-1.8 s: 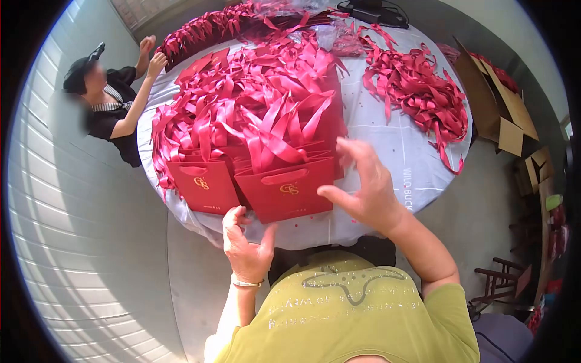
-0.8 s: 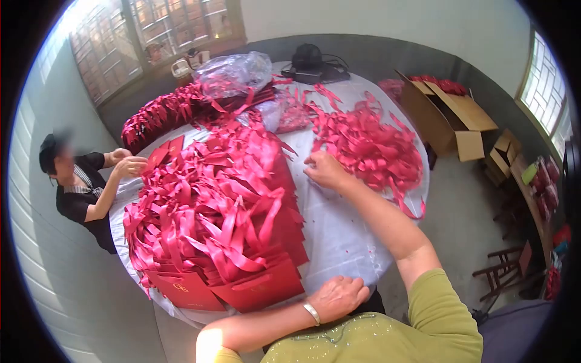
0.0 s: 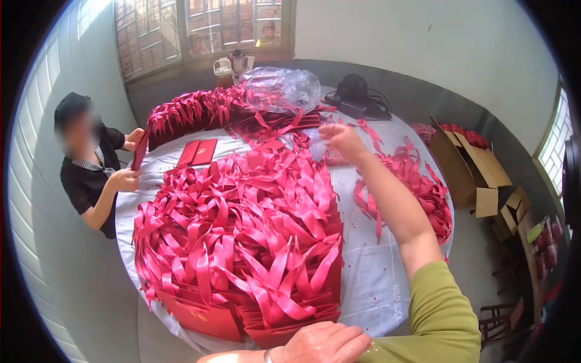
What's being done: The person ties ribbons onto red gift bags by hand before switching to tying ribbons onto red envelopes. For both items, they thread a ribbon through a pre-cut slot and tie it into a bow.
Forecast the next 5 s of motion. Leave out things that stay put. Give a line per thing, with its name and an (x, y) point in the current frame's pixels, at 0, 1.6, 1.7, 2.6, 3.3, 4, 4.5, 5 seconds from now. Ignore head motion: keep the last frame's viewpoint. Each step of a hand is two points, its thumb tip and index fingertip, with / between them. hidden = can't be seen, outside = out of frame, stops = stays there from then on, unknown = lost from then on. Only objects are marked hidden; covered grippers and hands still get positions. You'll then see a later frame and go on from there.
stack of flat red gift bags: hidden hidden hidden (392, 244) (423, 306) (384, 287) stops
red gift bag with gold logo: hidden hidden hidden (389, 252) (431, 309) (390, 291) (394, 295) (416, 325)

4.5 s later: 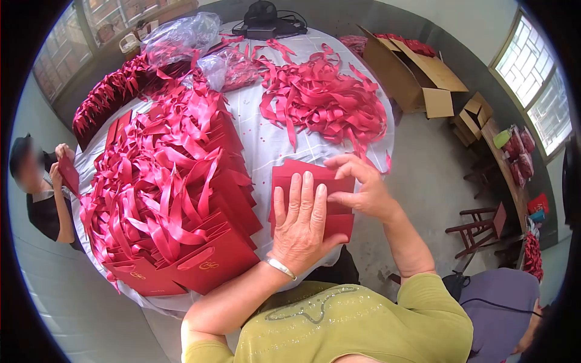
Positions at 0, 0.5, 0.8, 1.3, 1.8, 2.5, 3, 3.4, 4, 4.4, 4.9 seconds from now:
stack of flat red gift bags: (307, 200) (307, 199) (305, 199) (293, 180) stops
red gift bag with gold logo: (313, 205) (337, 240) (334, 252) (343, 250) (334, 244) (320, 247) (320, 249) (318, 249) (317, 250) (316, 251) (327, 255)
pink satin ribbon: hidden hidden hidden hidden (292, 123) (328, 157) (331, 176) (332, 180) (333, 184) (328, 180) (344, 234)
left hand: (337, 238)/(323, 187) (331, 256)/(340, 244) (337, 273)/(344, 264) (340, 276)/(347, 264) (329, 253)/(334, 248) (311, 217)/(309, 214) (312, 224)/(316, 223) (311, 221)/(317, 222) (309, 222)/(314, 221) (310, 223)/(315, 222) (328, 236)/(321, 229)
right hand: (331, 199)/(338, 179) (337, 196)/(344, 159) (319, 205)/(328, 161) (303, 156)/(300, 139) (297, 133)/(292, 132) (344, 189)/(339, 174) (338, 220)/(341, 208) (332, 225)/(336, 219) (329, 228)/(328, 226) (320, 225)/(324, 219) (326, 229)/(318, 228)

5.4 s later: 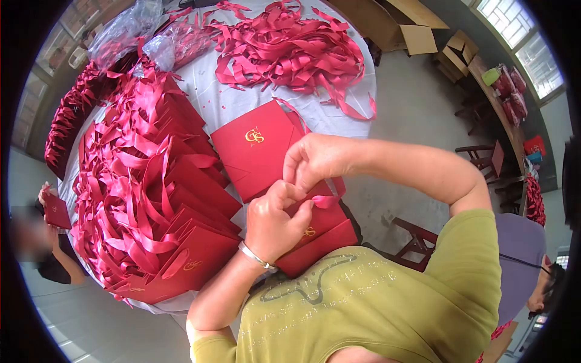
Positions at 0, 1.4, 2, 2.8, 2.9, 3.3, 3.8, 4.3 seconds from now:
red gift bag with gold logo: (314, 231) (314, 232) (317, 233) (315, 235) (315, 236) (315, 238) (330, 236) (328, 235)
pink satin ribbon: (334, 191) (313, 194) (327, 205) (347, 207) (348, 209) (327, 216) (326, 177) (325, 184)
left hand: (311, 204)/(299, 200) (314, 205)/(304, 202) (318, 206)/(315, 196) (306, 204)/(306, 197) (303, 205)/(306, 197) (295, 213)/(310, 201) (299, 212)/(304, 207) (295, 207)/(303, 205)
right hand: (296, 189)/(288, 180) (332, 201)/(321, 166) (349, 220)/(341, 205) (386, 216)/(404, 206) (389, 214)/(415, 197) (365, 214)/(360, 202) (342, 196)/(337, 188) (340, 205)/(339, 195)

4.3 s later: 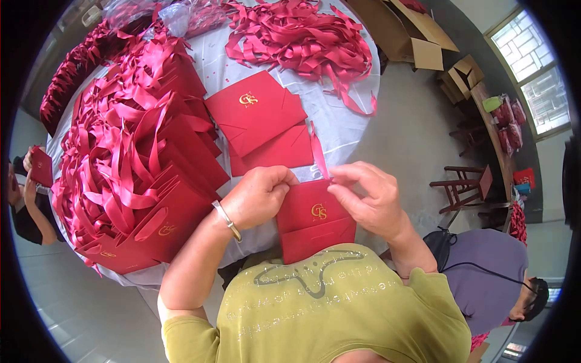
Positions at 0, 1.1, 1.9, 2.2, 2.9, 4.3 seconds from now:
red gift bag with gold logo: (315, 220) (307, 221) (326, 223) (324, 225) (330, 237) (328, 235)
pink satin ribbon: (321, 163) (318, 163) (354, 213) (352, 213) (334, 176) (337, 171)
left hand: (285, 186)/(293, 185) (284, 186)/(288, 189) (298, 207)/(289, 195) (294, 208)/(286, 198) (310, 222)/(303, 212) (306, 211)/(309, 204)
right hand: (333, 187)/(334, 175) (299, 196)/(303, 193) (306, 198)/(297, 193) (300, 200)/(290, 193) (320, 136)/(323, 135) (323, 128)/(331, 136)

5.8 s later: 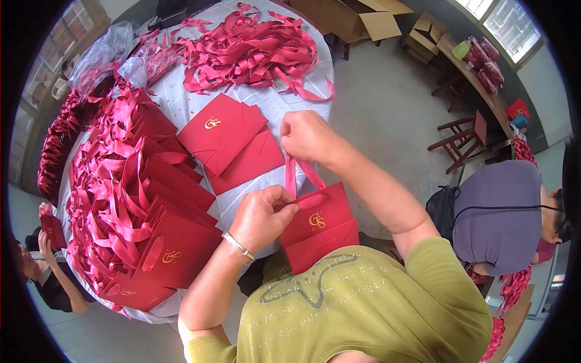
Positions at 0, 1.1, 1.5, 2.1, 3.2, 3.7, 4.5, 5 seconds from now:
red gift bag with gold logo: (317, 227) (260, 147) (265, 172) (271, 170) (270, 192) (269, 192) (269, 195) (269, 200)
pink satin ribbon: (307, 171) (208, 123) (220, 127) (221, 124) (230, 136) (229, 136) (227, 137) (226, 140)
pink satin ribbon: (312, 95) (312, 95) (312, 95) (319, 97) (302, 111) (302, 113) (302, 117) (299, 153)
left hand: (292, 207)/(288, 204) (237, 166)/(226, 158) (256, 177)/(239, 155) (255, 172)/(245, 150) (252, 165)/(252, 163) (257, 161)/(263, 166) (256, 164)/(260, 166) (262, 170)/(253, 167)
right hand: (288, 138)/(290, 134) (268, 179)/(254, 163) (280, 201)/(273, 173) (336, 80)/(340, 84) (280, 140)/(269, 134) (278, 152)/(269, 145) (274, 165)/(274, 160) (259, 151)/(258, 150)

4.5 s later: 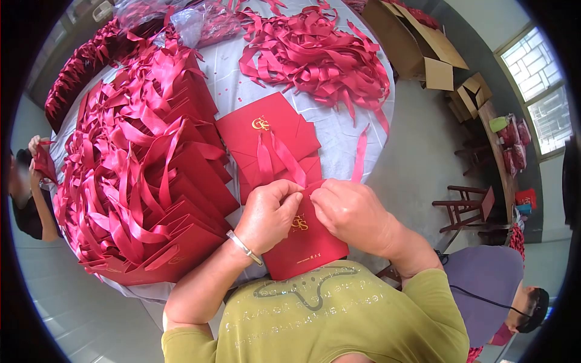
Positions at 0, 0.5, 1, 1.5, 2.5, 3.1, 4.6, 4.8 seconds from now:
red gift bag with gold logo: (302, 231) (301, 235) (301, 238) (302, 240) (306, 243) stops
pink satin ribbon: (279, 152) (276, 155) (278, 157) (284, 159) (292, 164) (299, 170) stops
pink satin ribbon: (360, 162) (344, 200) (351, 207) (349, 211) (331, 214) (336, 212) (347, 219) (347, 216)
left hand: (300, 195)/(302, 196) (305, 203)/(295, 196) (312, 208)/(298, 204) (314, 213)/(300, 210) (316, 215)/(305, 214) (314, 208)/(307, 206) (293, 211)/(296, 201) (296, 208)/(295, 204)
right hand: (319, 204)/(322, 201) (314, 189)/(311, 186) (309, 202)/(302, 198) (312, 190)/(310, 185) (289, 135)/(293, 124) (352, 222)/(358, 209) (383, 199)/(380, 188) (388, 185)/(385, 176)

